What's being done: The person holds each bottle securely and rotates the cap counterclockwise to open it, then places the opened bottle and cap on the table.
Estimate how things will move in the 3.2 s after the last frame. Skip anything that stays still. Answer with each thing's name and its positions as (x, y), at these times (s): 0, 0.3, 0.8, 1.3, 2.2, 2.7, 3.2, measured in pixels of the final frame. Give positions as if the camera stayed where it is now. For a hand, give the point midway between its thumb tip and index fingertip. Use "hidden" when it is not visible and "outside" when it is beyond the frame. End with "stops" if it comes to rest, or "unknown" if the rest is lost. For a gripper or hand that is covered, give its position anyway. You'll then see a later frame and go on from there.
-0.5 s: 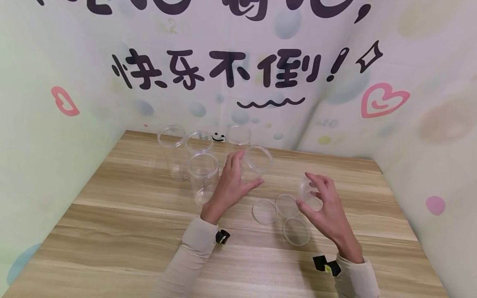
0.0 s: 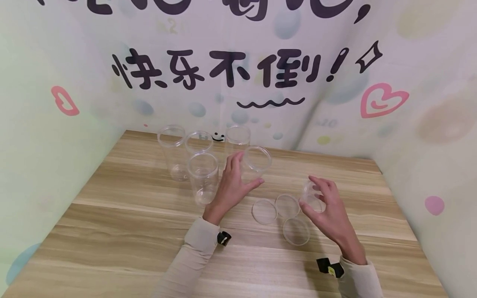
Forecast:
clear round plastic lid: (312, 196) (312, 200) (317, 205) (320, 211) (322, 215) (323, 217) (324, 222)
left hand: (252, 166) (252, 166) (250, 166) (246, 165) (241, 173) (236, 183) (237, 197)
right hand: (304, 190) (306, 194) (311, 200) (313, 204) (316, 209) (318, 214) (320, 219)

